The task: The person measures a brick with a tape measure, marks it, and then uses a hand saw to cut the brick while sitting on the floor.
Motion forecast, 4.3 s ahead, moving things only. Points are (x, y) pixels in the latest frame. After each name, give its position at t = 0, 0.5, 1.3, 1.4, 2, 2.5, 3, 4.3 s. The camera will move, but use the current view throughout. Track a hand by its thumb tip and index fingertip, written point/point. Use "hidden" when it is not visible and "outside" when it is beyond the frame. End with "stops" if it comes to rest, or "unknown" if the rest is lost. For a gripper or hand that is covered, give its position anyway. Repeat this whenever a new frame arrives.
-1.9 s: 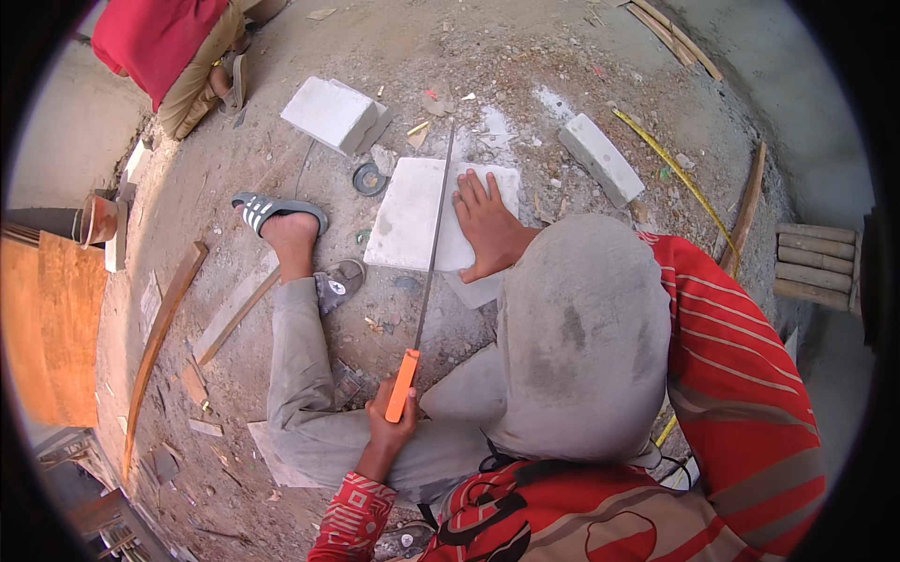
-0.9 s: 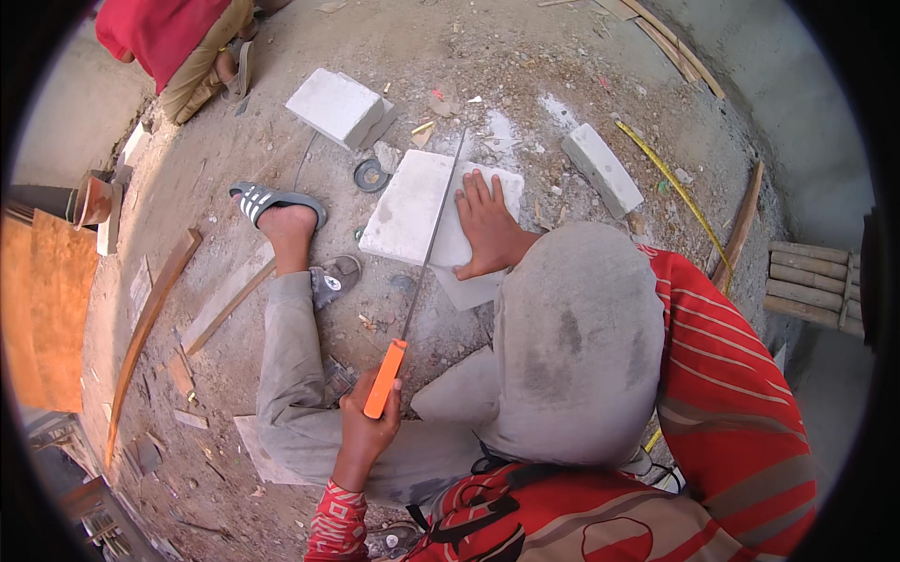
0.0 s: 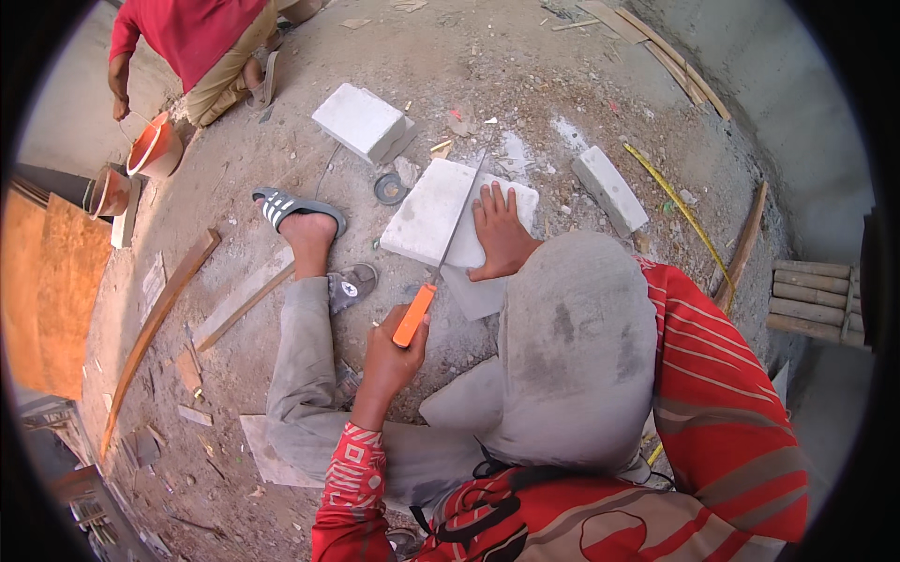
hand saw with orange handle: (446, 256) (439, 256) (438, 261) (436, 263) (432, 265) (442, 270) (446, 265) (467, 290)
narrow white brick offcut: (609, 190) (609, 190) (609, 190) (609, 190) (606, 187) (563, 185) (555, 189) (537, 197)
left hand: (419, 329)/(415, 321) (410, 327)/(403, 327) (428, 359)/(421, 350) (426, 360)/(418, 352) (422, 373)/(407, 356) (434, 370)/(422, 352) (335, 285)/(354, 285) (400, 224)/(404, 238)
right hand: (470, 271)/(482, 203) (470, 263)/(481, 198) (513, 212)/(505, 213) (504, 214)/(499, 214) (569, 191)/(597, 171) (559, 197)/(582, 180) (551, 224)/(576, 196) (496, 227)/(523, 217)

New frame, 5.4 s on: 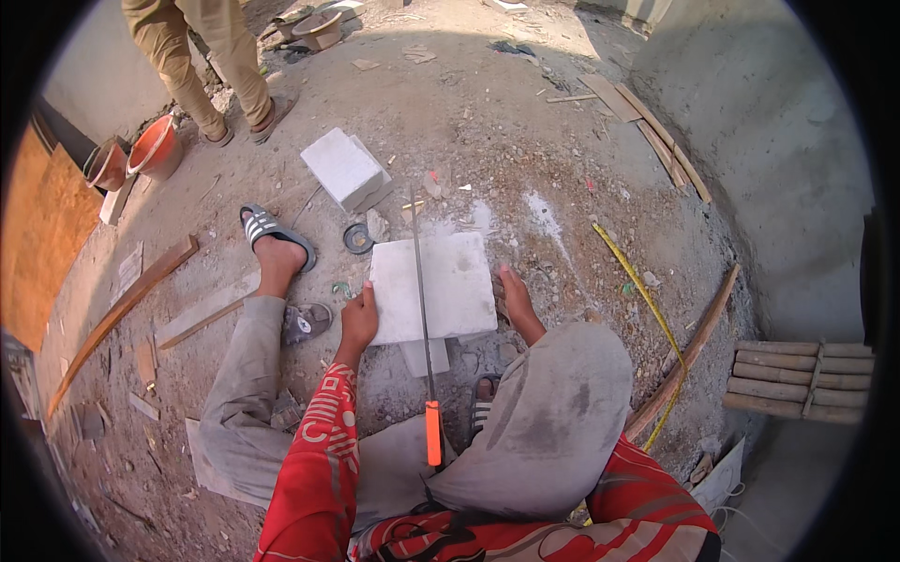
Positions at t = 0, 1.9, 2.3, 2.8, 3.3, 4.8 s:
hand saw with orange handle: (425, 334) (400, 330) (406, 295) (401, 348) (403, 315) (391, 320)
large white brick: (432, 288) (406, 277) stops
left hand: (364, 284)/(367, 297) (403, 405)/(398, 396) (406, 370)/(402, 369) (394, 412)/(390, 410) (389, 396)/(387, 395) (373, 403)/(368, 396)
right hand: (490, 273)/(485, 269) (422, 226)/(432, 228) (429, 234)/(437, 242) (427, 228)/(436, 237) (430, 226)/(439, 235) (437, 219)/(444, 227)

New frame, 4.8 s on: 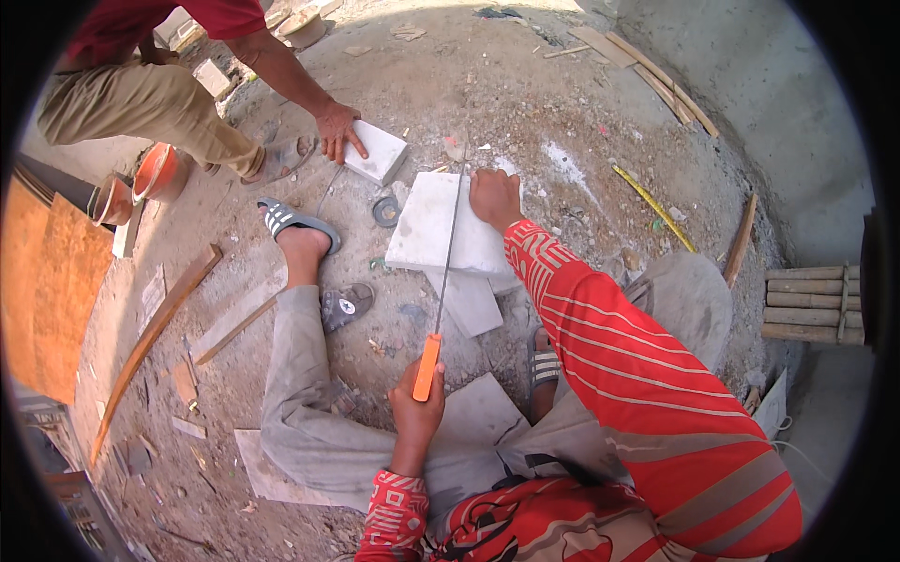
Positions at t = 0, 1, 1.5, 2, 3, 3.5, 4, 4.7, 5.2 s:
hand saw with orange handle: (446, 278) (441, 305) (447, 270) (446, 261) (445, 282) (443, 283) (445, 278) (438, 307) (442, 263)
left hand: (438, 367)/(431, 361) (434, 389)/(426, 381) (441, 339)/(437, 340) (438, 346)/(433, 347) (432, 370)/(428, 374) (435, 351)/(432, 356) (434, 356)/(432, 359) (432, 373)/(427, 373) (435, 344)/(431, 345)

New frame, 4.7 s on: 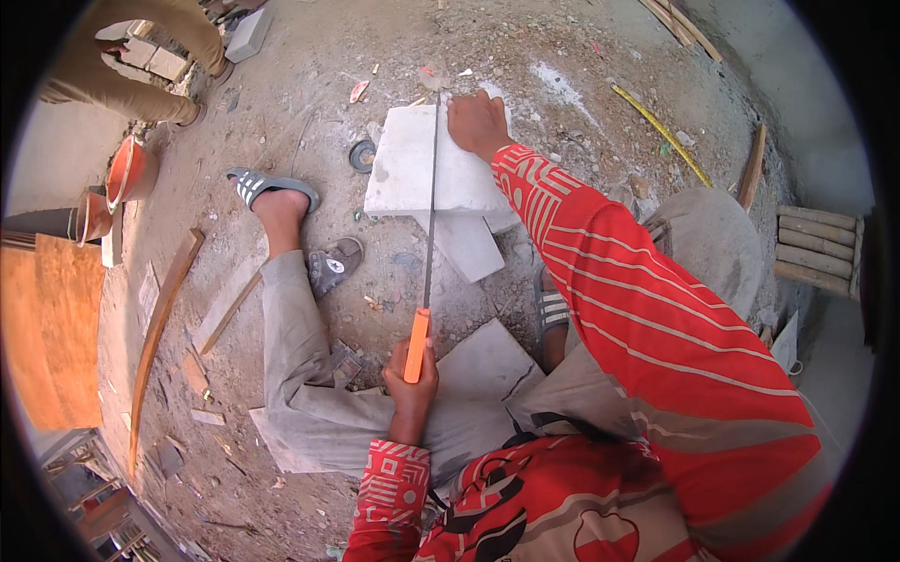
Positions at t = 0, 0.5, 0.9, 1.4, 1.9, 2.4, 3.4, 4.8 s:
hand saw with orange handle: (429, 250) (428, 199) (429, 219) (428, 202) (429, 244) (429, 235) (303, 477) (258, 467)
large white brick: (433, 160) (433, 160) (433, 160) (433, 160) (433, 160) (433, 160) (433, 160) (454, 175)
left hand: (432, 324)/(426, 324) (431, 291)/(427, 293) (425, 305)/(423, 310) (421, 297)/(419, 306) (424, 327)/(422, 331) (430, 333)/(422, 328) (374, 461)/(352, 471) (371, 233)/(384, 250)
right hand: (450, 99)/(458, 107) (444, 104)/(451, 112) (446, 102)/(452, 111) (446, 100)/(454, 108) (448, 105)/(454, 113) (449, 99)/(457, 108) (497, 43)/(505, 33) (445, 140)/(464, 149)

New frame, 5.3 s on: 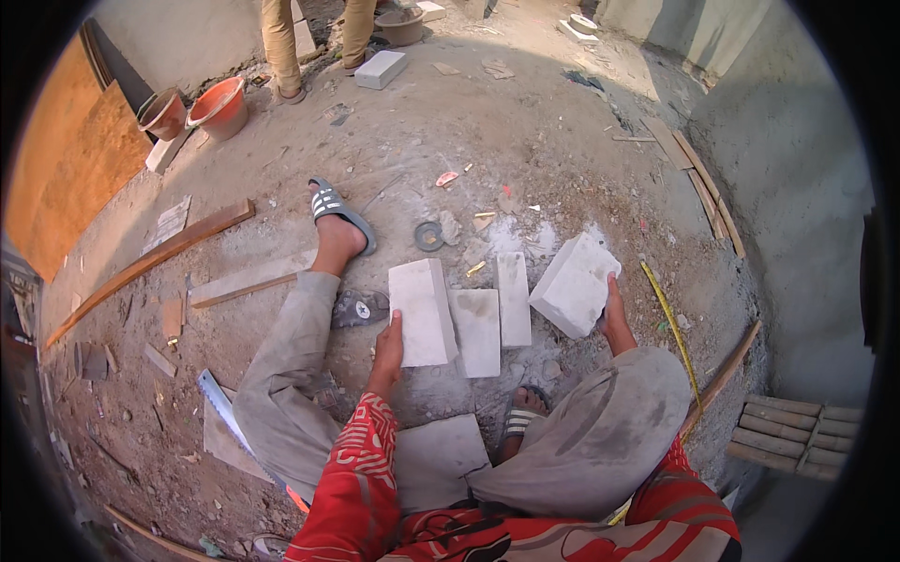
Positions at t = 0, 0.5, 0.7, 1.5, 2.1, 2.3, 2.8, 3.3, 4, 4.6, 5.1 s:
hand saw with orange handle: (232, 419) (232, 419) (232, 419) (232, 419) (232, 419) (232, 419) (232, 419) (232, 419) (253, 444) (236, 455) (252, 351)
large white brick: (575, 284) (607, 327) (607, 323) (507, 292) (491, 296) (489, 299) (483, 297) (540, 312) (513, 283) (479, 283) (486, 280)
white half brick: (422, 312) (485, 301) (490, 303) (463, 318) stops
left hand: (389, 312)/(401, 320) (482, 332)/(447, 291) (479, 313)/(450, 302) (487, 313)/(464, 293) (470, 320)/(452, 292) (436, 301)/(446, 300) (446, 314)/(453, 315) (506, 335)/(502, 330) (298, 467)/(283, 468) (301, 487)/(288, 484) (304, 474)/(262, 450)
right hand: (608, 272)/(589, 271) (637, 321)/(628, 326) (636, 315)/(620, 316) (538, 271)/(524, 280) (521, 293)/(511, 286) (522, 295)/(514, 291) (515, 296)/(512, 299) (569, 304)/(551, 291) (551, 298)/(569, 220) (497, 304)/(507, 242) (482, 307)/(493, 232)

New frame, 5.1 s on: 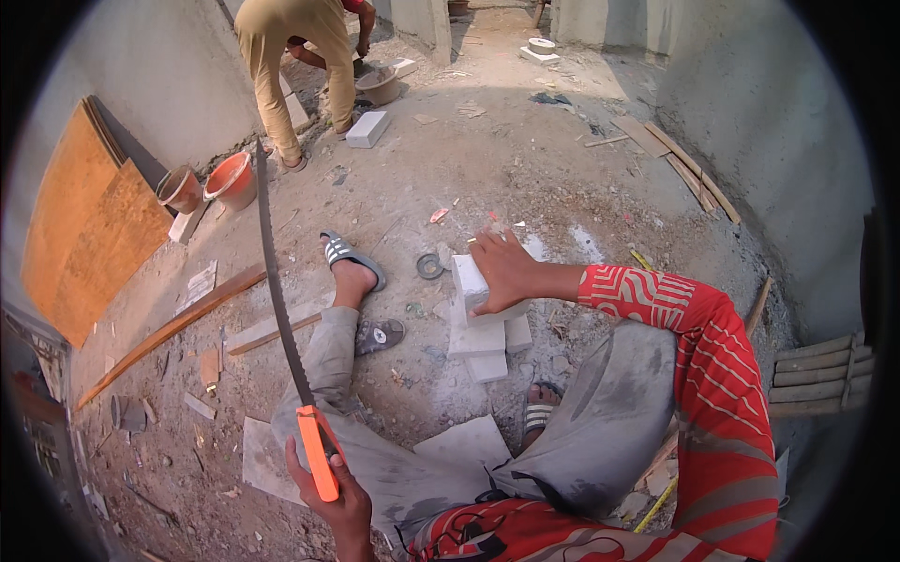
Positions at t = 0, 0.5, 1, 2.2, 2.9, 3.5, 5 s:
hand saw with orange handle: (287, 337) (475, 287) (468, 284) (456, 305) (458, 304) (422, 308) (420, 326)
large white brick: (478, 288) (488, 280) (488, 286) (485, 287) (484, 290) (528, 239) (482, 163)
left hand: (331, 458)/(295, 440) (488, 415)/(456, 371) (488, 393)/(456, 343) (472, 381)/(449, 346) (473, 379)/(460, 352) (436, 381)/(426, 360) (467, 385)/(448, 352)
right hand: (480, 312)/(479, 248) (494, 304)/(491, 258) (493, 307)/(491, 257) (486, 307)/(488, 257) (488, 306)/(495, 260) (528, 209)/(534, 214) (466, 340)/(502, 283)

